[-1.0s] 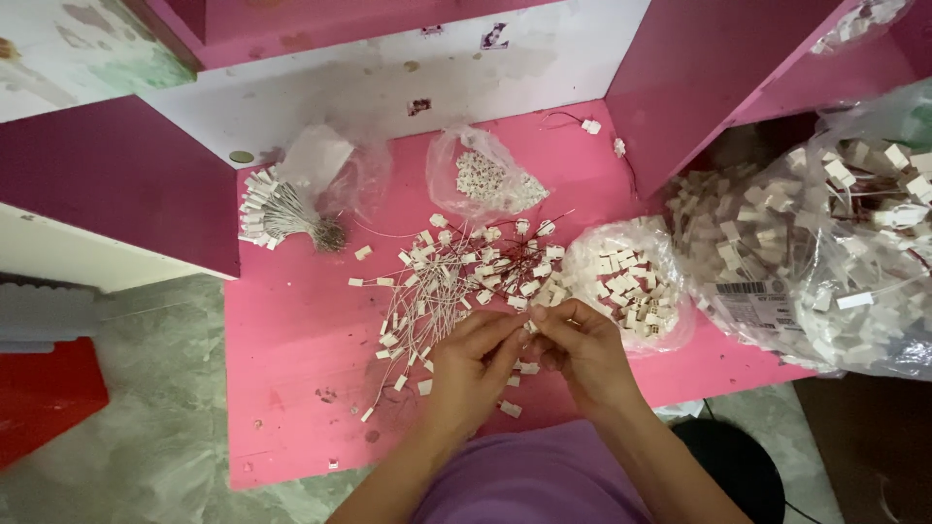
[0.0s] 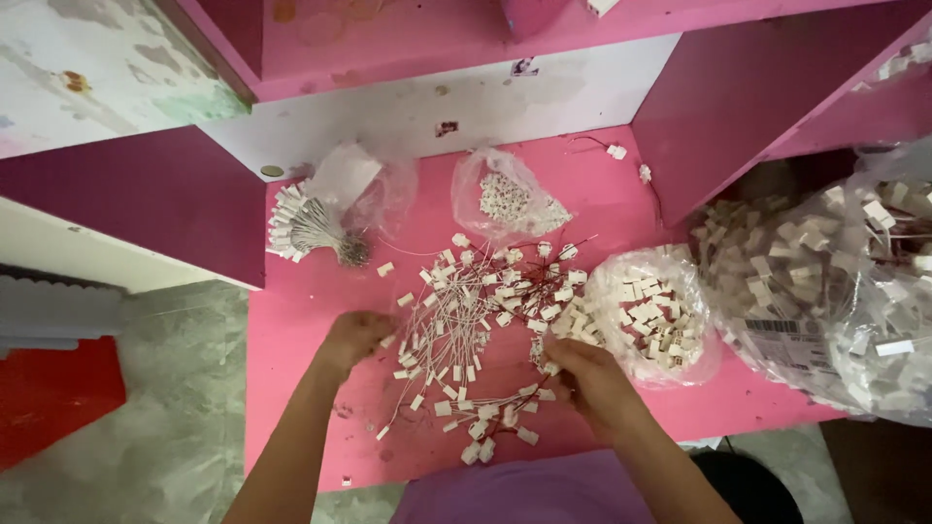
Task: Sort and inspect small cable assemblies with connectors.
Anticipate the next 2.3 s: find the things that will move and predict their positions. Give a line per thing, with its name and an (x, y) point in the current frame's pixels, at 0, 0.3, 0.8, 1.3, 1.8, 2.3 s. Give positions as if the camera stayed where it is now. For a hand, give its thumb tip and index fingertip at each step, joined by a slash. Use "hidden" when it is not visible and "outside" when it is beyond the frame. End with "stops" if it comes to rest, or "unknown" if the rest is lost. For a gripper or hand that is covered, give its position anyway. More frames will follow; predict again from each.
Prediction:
white-wire cable with white connector: (390, 339) (458, 365) (475, 375) (462, 414) (428, 404) (429, 395)
left hand: (396, 324)/(392, 330) (450, 358)/(457, 341) (466, 345)/(475, 348) (485, 354)/(497, 361) (460, 355)/(471, 360) (443, 338)/(454, 339)
right hand: (549, 337)/(548, 363) (469, 383)/(463, 390) (486, 405)/(481, 409) (506, 341)/(486, 332) (491, 327)/(489, 333) (489, 321)/(488, 301)

